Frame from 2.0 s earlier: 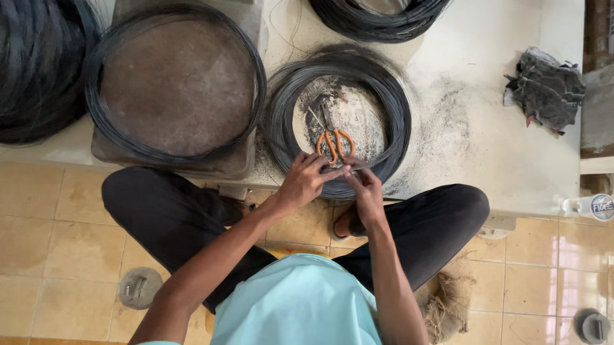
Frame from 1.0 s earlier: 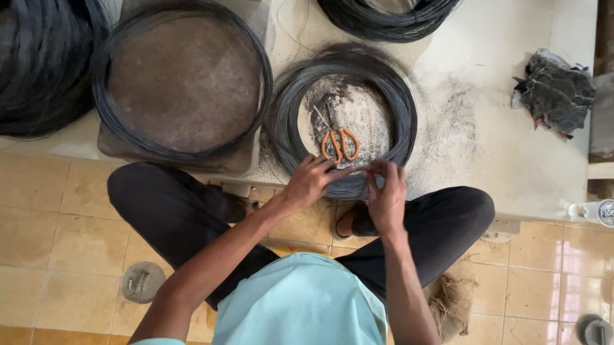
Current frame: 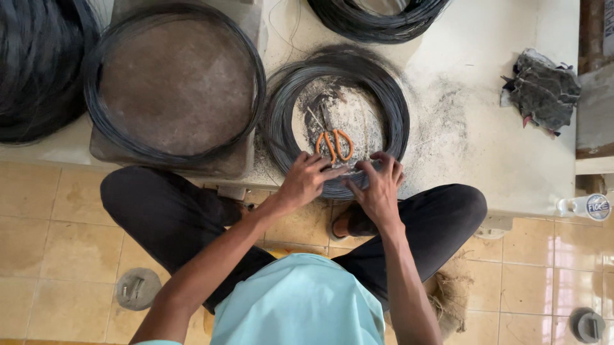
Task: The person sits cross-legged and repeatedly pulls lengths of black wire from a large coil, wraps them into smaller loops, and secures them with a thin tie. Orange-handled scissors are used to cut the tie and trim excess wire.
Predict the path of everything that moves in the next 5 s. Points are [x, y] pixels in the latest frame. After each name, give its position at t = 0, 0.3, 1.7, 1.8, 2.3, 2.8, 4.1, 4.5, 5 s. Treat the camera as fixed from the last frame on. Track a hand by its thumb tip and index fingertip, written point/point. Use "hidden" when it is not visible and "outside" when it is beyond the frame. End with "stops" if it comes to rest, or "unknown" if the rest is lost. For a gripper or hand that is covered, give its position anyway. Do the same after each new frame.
thin loop of black wire: [336, 118] [335, 117] [335, 117] [335, 117] [332, 117] [349, 108] hidden hidden hidden
left hand: [326, 173]/[348, 168] [324, 171]/[348, 162] [319, 175]/[346, 167] [324, 177]/[349, 170] [320, 185]/[345, 174] [313, 178]/[318, 175] [284, 194]/[288, 185] [308, 192]/[319, 180] [320, 197]/[323, 191]
right hand: [345, 181]/[359, 169] [360, 171]/[374, 170] [356, 166]/[349, 169] [359, 166]/[351, 170] [399, 130]/[388, 134] [411, 156]/[413, 147] [302, 160]/[308, 153] [338, 177]/[337, 174] [334, 189]/[335, 177]

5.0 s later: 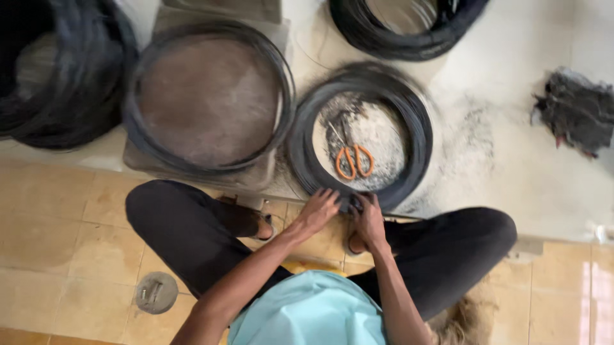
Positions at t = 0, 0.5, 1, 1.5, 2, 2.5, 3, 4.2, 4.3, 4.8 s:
thin loop of black wire: hidden hidden hidden hidden hidden [368, 134] [381, 130] [402, 125] [407, 122] [412, 126]
left hand: [339, 212]/[341, 205] [338, 208]/[339, 207] [340, 209]/[341, 208] [340, 208]/[346, 207] [339, 212]/[344, 211] [362, 214]/[360, 188] [317, 140]/[304, 123] [322, 127]/[319, 117] [326, 124]/[324, 115] [334, 123]/[331, 114]
right hand: [353, 204]/[354, 192] [386, 203]/[406, 198] [406, 182]/[417, 181] [411, 182]/[430, 175] [412, 153]/[424, 150] [439, 139]/[440, 141] [450, 127]/[452, 128] [467, 124]/[474, 119] [479, 125]/[480, 123] [487, 124]/[481, 127]

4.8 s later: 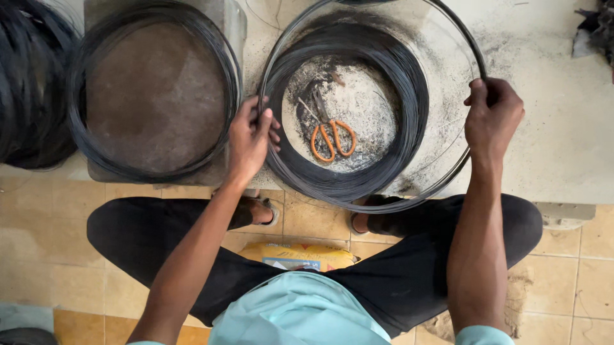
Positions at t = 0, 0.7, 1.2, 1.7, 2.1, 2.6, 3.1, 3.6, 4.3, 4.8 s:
thin loop of black wire: [372, 99] [388, 76] [385, 78] [358, 116] [358, 115] [352, 138] [356, 123] [371, 108] [384, 132] [384, 136]
left hand: [270, 112]/[270, 101] [267, 115]/[265, 106] [261, 101]/[268, 98] [256, 91]/[267, 94] [258, 100]/[270, 98] [259, 118]/[272, 118] [260, 126]/[269, 128] [272, 114]/[271, 119] [360, 195]/[362, 160] [353, 218]/[378, 212]
right hand: [478, 80]/[472, 84] [516, 73]/[506, 78] [513, 72]/[504, 76] [455, 95]/[460, 95] [448, 102]/[452, 94] [410, 135]/[436, 131] [446, 113]/[440, 114] [463, 88]/[451, 89] [468, 106]/[460, 105] [471, 106]/[459, 107]

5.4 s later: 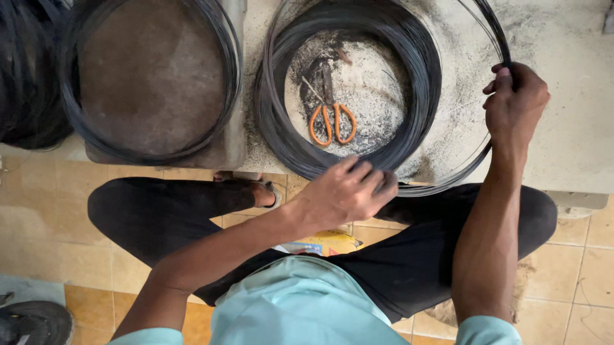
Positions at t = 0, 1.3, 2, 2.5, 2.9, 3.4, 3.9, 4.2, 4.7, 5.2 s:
thin loop of black wire: [388, 79] [393, 96] [376, 67] [378, 64] [381, 63] [402, 54] [397, 61] [391, 64] [384, 77] [358, 95]
left hand: [378, 175]/[387, 177] [278, 110]/[292, 112] [255, 89]/[259, 87] [254, 70]/[260, 77] [252, 68]/[243, 62] [275, 54]/[267, 52] [269, 68]/[269, 60] [270, 68]/[243, 48] [279, 65]/[277, 66] [284, 80]/[285, 81]
right hand: [508, 71]/[490, 73] [500, 68]/[489, 63] [489, 62]/[490, 66] [500, 62]/[497, 70] [502, 64]/[498, 69] [532, 56]/[528, 66] [511, 53]/[508, 64] [504, 54]/[499, 65] [491, 62]/[486, 65] [331, 134]/[354, 129]

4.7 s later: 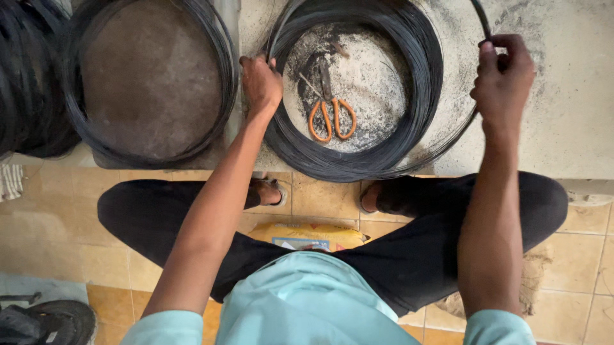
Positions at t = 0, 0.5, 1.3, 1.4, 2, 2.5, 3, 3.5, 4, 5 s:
orange-handled scissors: [329, 105] [329, 105] [303, 122] [294, 117] [304, 110] [312, 109] stops
thin loop of black wire: [378, 67] [353, 86] [339, 93] [337, 99] [337, 109] [337, 109] [347, 107] [340, 101] [338, 99] [318, 79]
left hand: [272, 61]/[270, 62] [277, 76]/[279, 77] [269, 84]/[269, 81] [273, 90]/[274, 87] [282, 103]/[281, 93] [270, 92]/[272, 89] [267, 94]/[265, 90] [255, 88]/[253, 81] [239, 88]/[240, 85] [209, 83]/[224, 28]
right hand: [487, 44]/[483, 47] [329, 128]/[353, 122] [297, 148]/[306, 137] [280, 137]/[293, 126] [297, 118]/[304, 127] [341, 101]/[344, 99] [392, 47]/[414, 11] [425, 36]/[431, 30] [423, 23]/[423, 26] outside

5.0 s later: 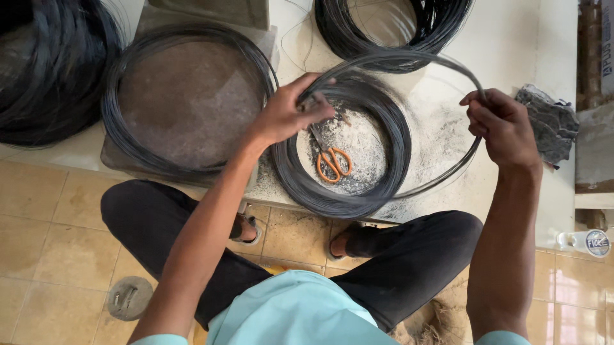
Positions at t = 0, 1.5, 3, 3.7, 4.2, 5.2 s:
thin loop of black wire: [386, 127] [342, 149] stops
left hand: [330, 110]/[333, 82] [351, 207]/[352, 201] [346, 200]/[344, 200] [344, 204]/[344, 204] [350, 216]/[348, 203] [335, 230]/[348, 208]
right hand: [472, 104]/[465, 105] [380, 190]/[377, 190] [411, 173]/[409, 171] [382, 182]/[383, 177] [387, 182]/[388, 188] [361, 216]/[370, 212]

